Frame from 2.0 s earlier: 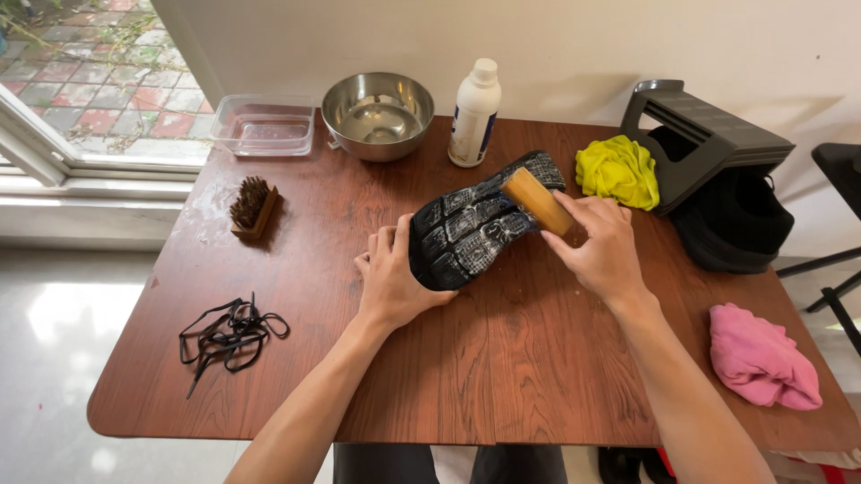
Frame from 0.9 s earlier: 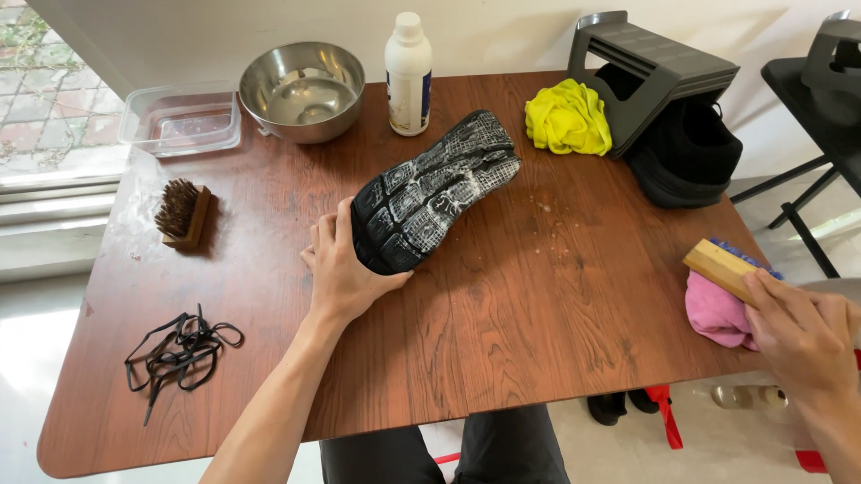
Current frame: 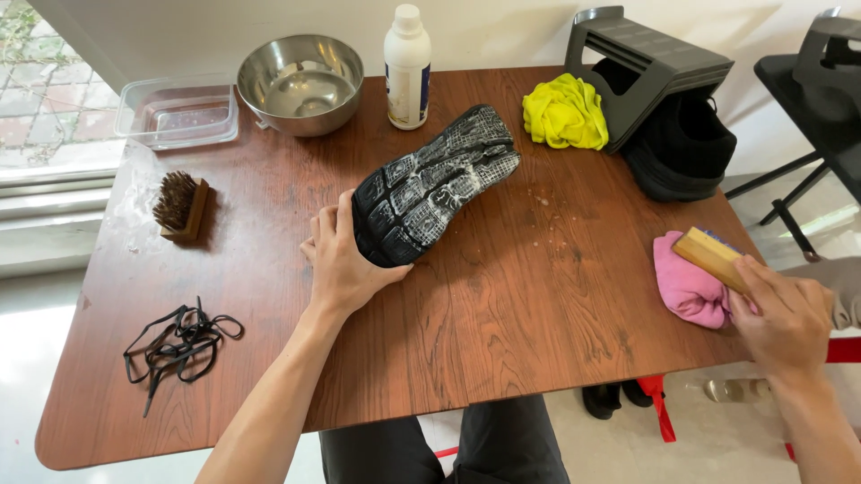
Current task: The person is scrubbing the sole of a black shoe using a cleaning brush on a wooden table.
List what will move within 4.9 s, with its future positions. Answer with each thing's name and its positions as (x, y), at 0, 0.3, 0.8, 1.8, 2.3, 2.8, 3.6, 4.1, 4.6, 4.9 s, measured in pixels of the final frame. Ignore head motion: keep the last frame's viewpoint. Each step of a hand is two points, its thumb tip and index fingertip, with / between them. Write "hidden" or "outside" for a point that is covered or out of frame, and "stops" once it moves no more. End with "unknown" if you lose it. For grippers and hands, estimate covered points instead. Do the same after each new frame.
black shoe with soapy treaded sole: (433, 187) (432, 187) (430, 187) (428, 183) (429, 183) (427, 184) (433, 203) stops
wooden brush with blue bristles: (714, 259) (724, 201) (545, 173) (444, 204) (434, 228) (470, 177) (507, 147) (496, 154) stops
left hand: (410, 268)/(356, 195) (410, 267)/(354, 194) (407, 270)/(353, 194) (404, 271)/(348, 192) (405, 273)/(350, 192) (401, 273)/(346, 191) (403, 286)/(359, 197) stops
right hand: (754, 282)/(739, 264) (720, 233)/(762, 205) (552, 208)/(575, 161) (447, 232)/(449, 196) (449, 252)/(438, 214) (474, 203)/(480, 163) (507, 173)/(522, 134) (500, 178)/(510, 136) (492, 176)/(510, 134) (487, 169)/(508, 135)

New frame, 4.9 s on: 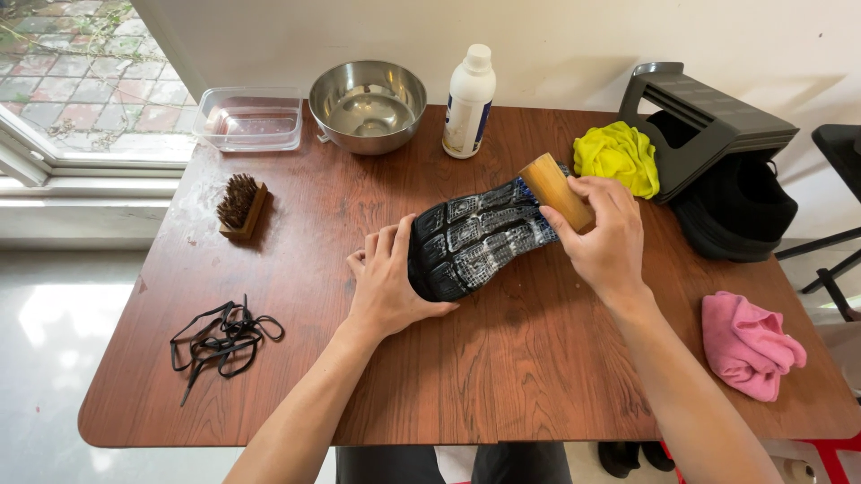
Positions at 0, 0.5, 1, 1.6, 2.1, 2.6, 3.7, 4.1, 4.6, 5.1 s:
wooden brush with blue bristles: (556, 194) (543, 184) (554, 171) (495, 200) (543, 190) (624, 181) (563, 188) (548, 196) stops
right hand: (543, 207)/(568, 177) (538, 197)/(553, 167) (559, 189)/(567, 153) (497, 217)/(500, 194) (539, 206)/(554, 178) (624, 187)/(650, 167) (565, 204)/(574, 177) (548, 215)/(561, 184) stops

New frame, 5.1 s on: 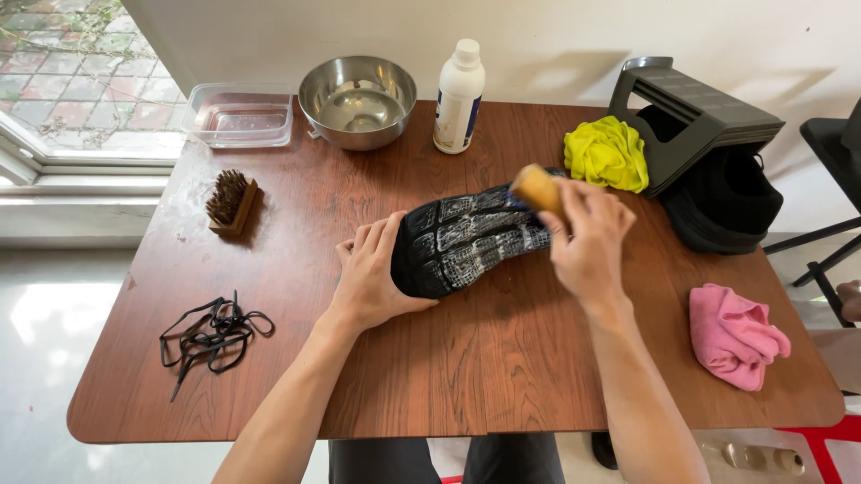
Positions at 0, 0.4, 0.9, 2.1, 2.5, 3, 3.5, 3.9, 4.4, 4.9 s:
black shoe with soapy treaded sole: (478, 235) (474, 232) (474, 228) (469, 213) stops
wooden brush with blue bristles: (540, 191) (546, 206) (547, 213) (543, 244) (544, 234) (534, 215) (535, 196) (564, 191) (542, 193) (517, 206)
right hand: (537, 213)/(554, 180) (534, 223)/(559, 188) (533, 227)/(558, 203) (536, 252)/(552, 228) (532, 247)/(551, 217) (522, 229)/(538, 197) (523, 212)/(540, 179) (551, 205)/(574, 172) (529, 203)/(553, 176) (512, 223)/(525, 188)

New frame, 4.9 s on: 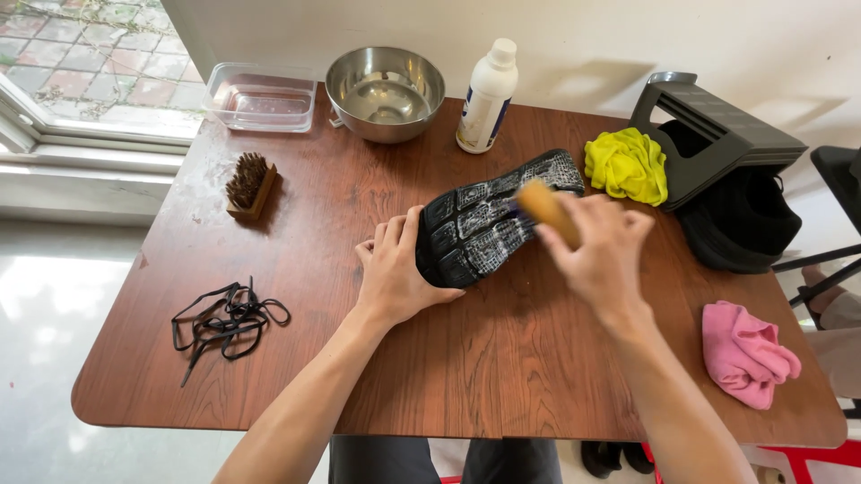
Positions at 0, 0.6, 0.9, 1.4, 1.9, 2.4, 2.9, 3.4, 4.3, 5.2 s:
wooden brush with blue bristles: (546, 212) (561, 211) (523, 217) (545, 211) (584, 200) (558, 206) (590, 224) (571, 222) (562, 197) (573, 199)
right hand: (540, 229)/(557, 195) (566, 231)/(571, 198) (529, 235)/(532, 200) (553, 226)/(553, 195) (594, 216)/(598, 184) (564, 222)/(567, 192) (580, 237)/(603, 206) (556, 237)/(580, 206) (555, 214)/(566, 179) (578, 212)/(581, 182)

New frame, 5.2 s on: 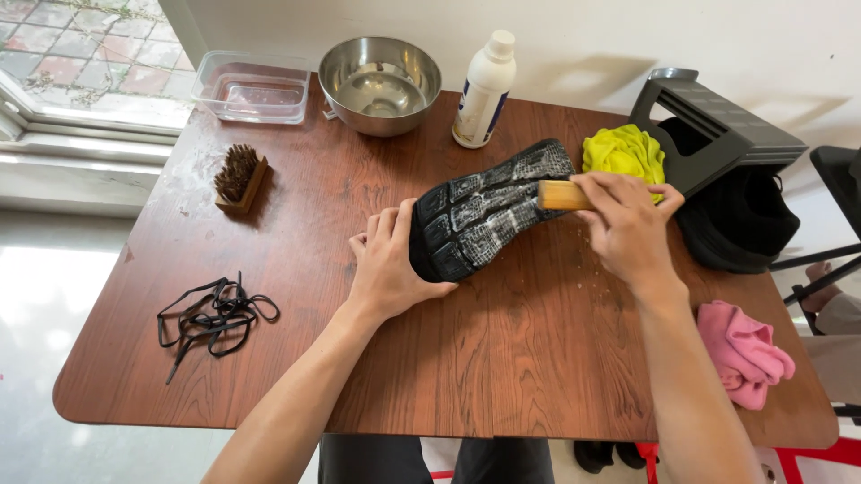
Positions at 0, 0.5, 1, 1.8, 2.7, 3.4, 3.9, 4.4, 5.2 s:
black shoe with soapy treaded sole: (490, 210) (491, 211) (494, 214) (498, 213) (508, 220) (508, 220) (513, 221) (510, 223) (491, 234)
wooden brush with blue bristles: (569, 196) (575, 196) (574, 199) (506, 215) (522, 222) (526, 229) (506, 244) (572, 212) (587, 205)
left hand: (449, 291)/(413, 199) (448, 292)/(413, 201) (452, 296)/(413, 196) (456, 290)/(420, 200) (464, 290)/(440, 206) (462, 291)/(435, 205) (461, 297)/(440, 208) (464, 292)/(440, 206) (431, 296)/(416, 201)
right hand: (574, 210)/(577, 179) (580, 211)/(585, 179) (588, 217)/(583, 179) (509, 235)/(513, 200) (510, 243)/(534, 207) (516, 248)/(531, 208) (495, 266)/(511, 223) (558, 226)/(585, 193) (571, 218)/(604, 189)

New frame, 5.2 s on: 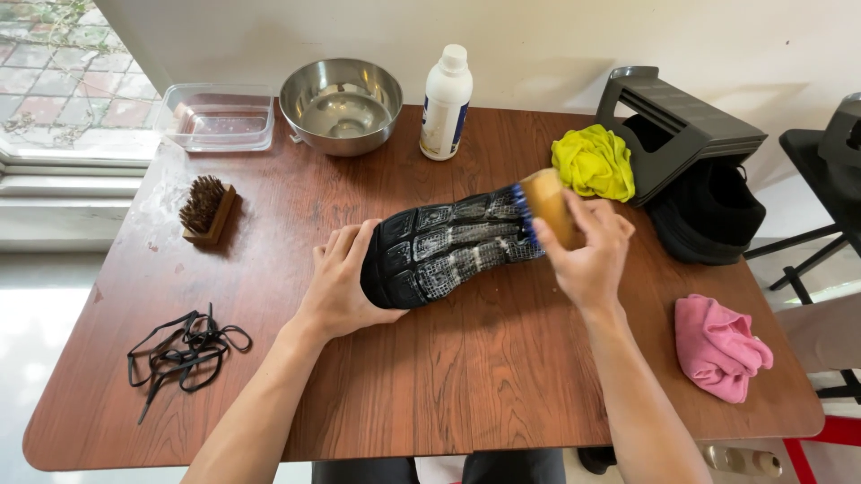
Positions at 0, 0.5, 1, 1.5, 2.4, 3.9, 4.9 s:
black shoe with soapy treaded sole: (456, 246) (461, 238) (462, 246) (463, 251) (470, 252) (475, 255) (480, 248)
wooden brush with blue bristles: (548, 210) (571, 198) (580, 192) (584, 191) (574, 193) (544, 193) (554, 180)
left hand: (401, 312)/(378, 219) (411, 312)/(369, 213) (410, 312)/(379, 215) (405, 321)/(379, 218) (415, 321)/(390, 221) (420, 322)/(391, 221) (429, 321)/(390, 219)
right hand: (534, 224)/(563, 193) (569, 212)/(591, 176) (579, 204)/(596, 171) (588, 206)/(602, 169) (586, 211)/(590, 178) (554, 207)/(556, 178) (567, 196)/(570, 168)

